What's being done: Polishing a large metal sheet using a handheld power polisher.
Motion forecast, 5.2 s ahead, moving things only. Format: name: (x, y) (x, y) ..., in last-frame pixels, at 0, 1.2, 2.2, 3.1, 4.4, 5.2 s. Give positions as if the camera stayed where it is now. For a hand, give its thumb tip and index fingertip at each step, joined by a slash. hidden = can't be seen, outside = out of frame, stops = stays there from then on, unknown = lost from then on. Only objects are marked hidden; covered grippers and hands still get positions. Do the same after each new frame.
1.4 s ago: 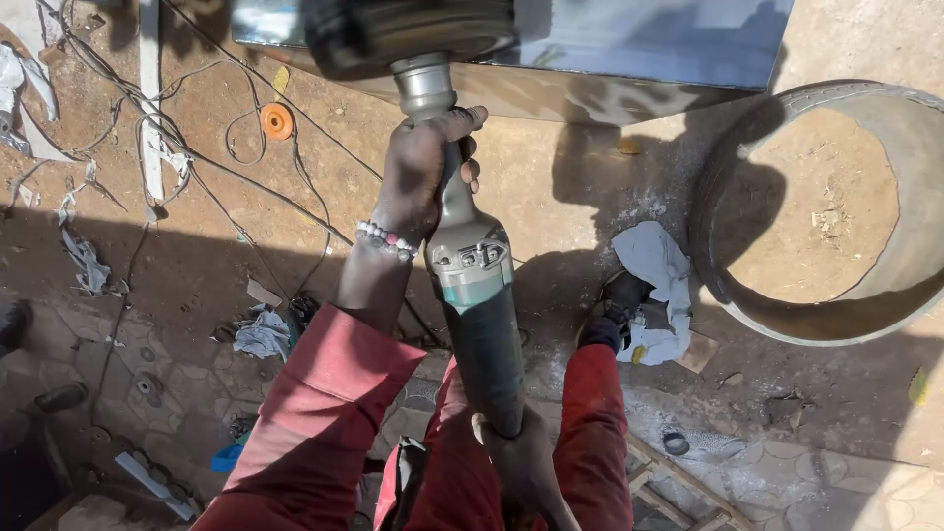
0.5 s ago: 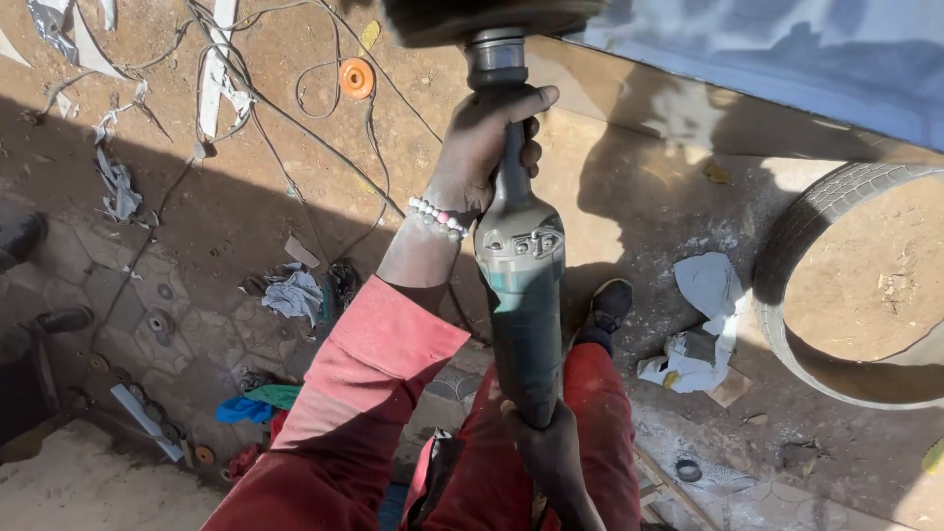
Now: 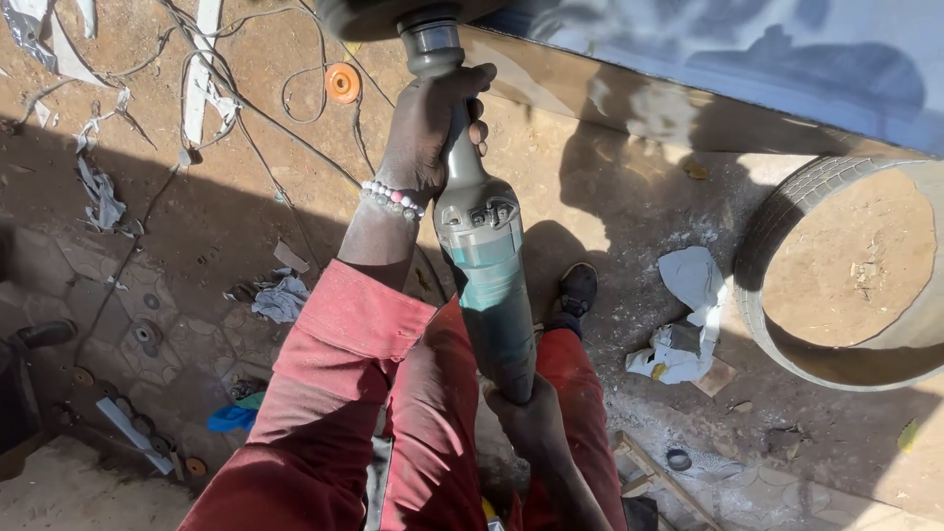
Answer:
green handheld power polisher with buffing wheel: (475, 211) (417, 215) (289, 101) outside outside outside
left hand: (491, 70)/(484, 88) (466, 107)/(468, 109) (386, 43)/(373, 33) outside outside outside
right hand: (490, 390)/(506, 402) (360, 386)/(364, 395) (111, 197)/(99, 214) outside outside outside

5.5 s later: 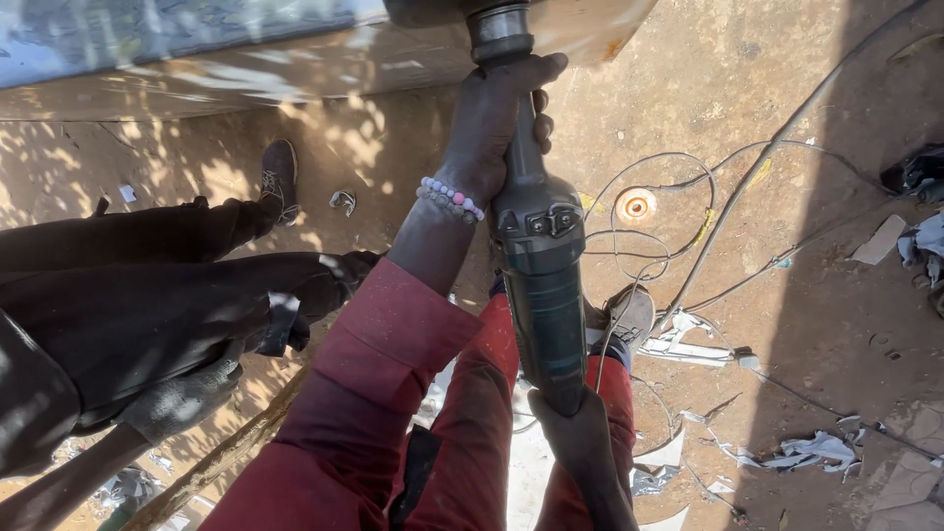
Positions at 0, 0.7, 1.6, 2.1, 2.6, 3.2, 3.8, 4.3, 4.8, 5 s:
green handheld power polisher with buffing wheel: (535, 211) (538, 213) (571, 213) (503, 218) (547, 226) (525, 231) (481, 224) (661, 227) (571, 226) (662, 229)
left hand: (563, 63)/(547, 81) (567, 59)/(546, 80) (606, 59)/(583, 83) (509, 71)/(489, 104) (573, 73)/(564, 81) (542, 78)/(524, 94) (491, 82)/(483, 96) (736, 59)/(718, 78) (609, 66)/(584, 90) (731, 58)/(716, 87)
right hand: (533, 396)/(549, 413) (531, 397)/(541, 419) (549, 398)/(559, 422) (513, 406)/(527, 421) (522, 403)/(533, 431) (507, 409)/(520, 429) (484, 401)/(502, 417) (583, 408)/(592, 426) (541, 406)/(557, 435) (591, 412)/(602, 435)

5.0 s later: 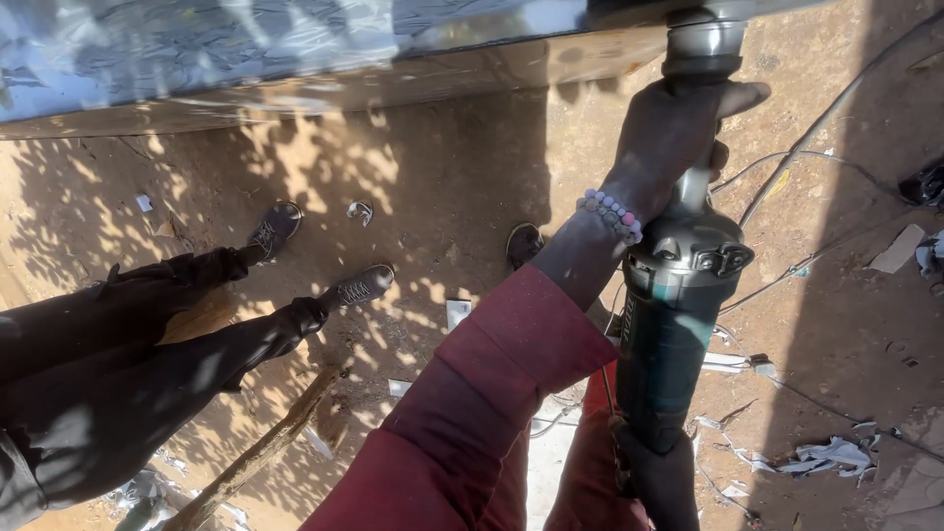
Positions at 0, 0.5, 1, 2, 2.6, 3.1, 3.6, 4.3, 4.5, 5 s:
green handheld power polisher with buffing wheel: (687, 248) (487, 251) (495, 240) (419, 223) (409, 230) (444, 231) (425, 223) (430, 225) (505, 226) (575, 217)
left hand: (765, 91)/(746, 114) (492, 122)/(483, 134) (512, 114)/(499, 127) (406, 117)/(408, 126) (393, 120)/(392, 131) (440, 116)/(439, 124) (406, 110)/(407, 121) (414, 112)/(409, 130) (511, 100)/(504, 112) (600, 82)/(592, 93)
right hand: (613, 423)/(625, 446) (507, 423)/(522, 430) (505, 411)/(521, 422) (456, 388)/(467, 393) (434, 390)/(446, 402) (452, 394)/(458, 414) (441, 386)/(446, 403) (448, 388)/(458, 399) (498, 391)/(504, 413) (554, 389)/(561, 409)

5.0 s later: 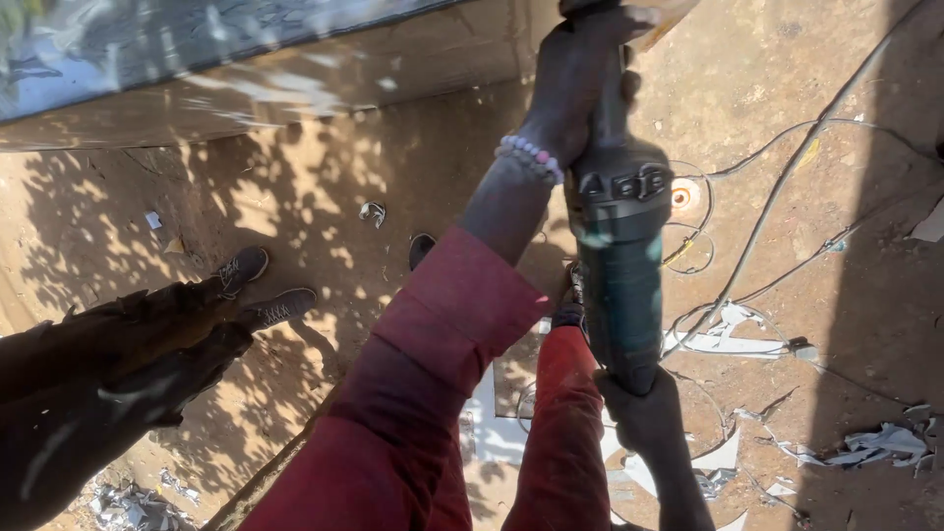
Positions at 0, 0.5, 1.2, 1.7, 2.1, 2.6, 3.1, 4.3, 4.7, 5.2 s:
green handheld power polisher with buffing wheel: (618, 183) (687, 176) (441, 206) (438, 216) (360, 223) (320, 273) (334, 294) (366, 300) (367, 307) (354, 307)
left hand: (650, 22)/(636, 41) (732, 19)/(738, 14) (415, 83)/(416, 96) (417, 91)/(418, 97) (321, 107)/(319, 121) (295, 166)/(307, 174) (333, 197)/(348, 206) (370, 221)/(371, 247) (372, 230)/(361, 263) (355, 242)/(345, 271)
right hand: (599, 377)/(608, 398) (635, 372)/(647, 401) (489, 383)/(503, 390) (457, 391)/(466, 408) (420, 392)/(432, 399) (446, 248)/(457, 217) (358, 208)/(366, 190) outside outside outside/(804, 10)

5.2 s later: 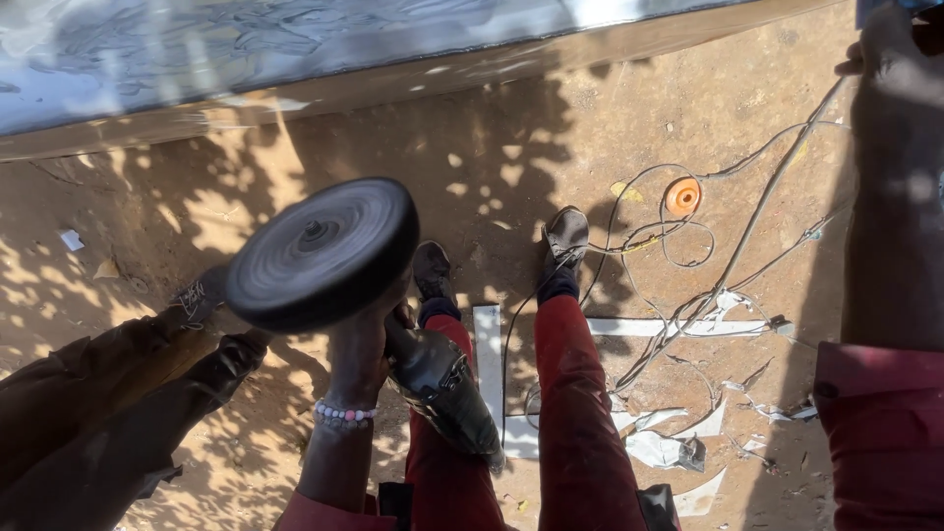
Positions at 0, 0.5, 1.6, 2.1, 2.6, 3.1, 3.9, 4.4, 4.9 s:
green handheld power polisher with buffing wheel: (416, 354) (402, 356) (386, 360) (370, 372) (361, 380) stops
blue polishing compound block: (870, 12) (788, 13) (611, 24) (481, 41) (560, 4) (510, 27) (500, 10) (523, 9) (547, 7)
left hand: (407, 280)/(399, 314) (394, 279)/(381, 306) (374, 290)/(364, 318) (354, 300)/(344, 331) (346, 308)/(338, 333) (336, 316)/(330, 346) stops
right hand: (884, 23)/(859, 41) (809, 11)/(796, 21) (603, 11)/(613, 37) (471, 30)/(478, 55) outside (521, 39)/(502, 17) (495, 17)/(496, 1) unknown

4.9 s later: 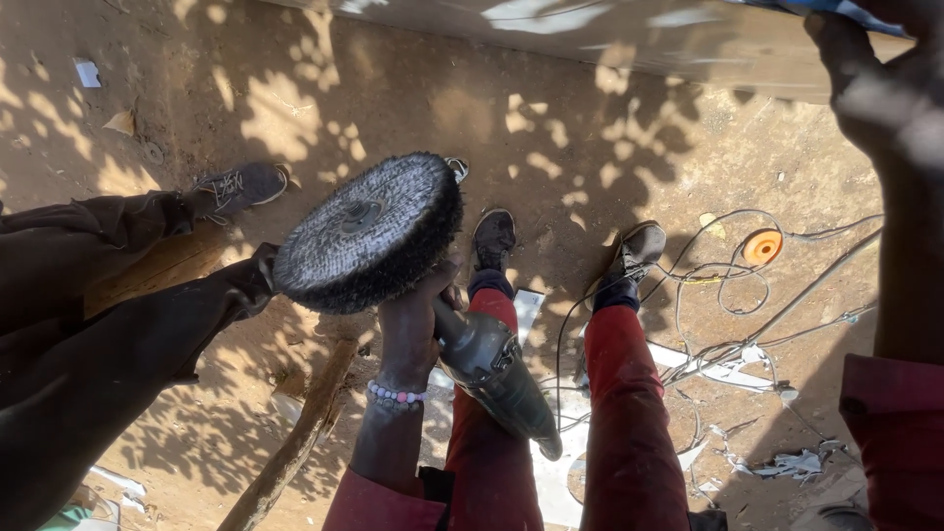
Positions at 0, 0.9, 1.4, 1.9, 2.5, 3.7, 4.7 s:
green handheld power polisher with buffing wheel: (466, 339) (495, 328) (556, 323) (608, 318) (696, 316) outside outside
left hand: (459, 260)/(441, 295) (497, 252)/(485, 270) (564, 246)/(553, 264) (623, 239)/(606, 258) (752, 212)/(720, 218) outside outside

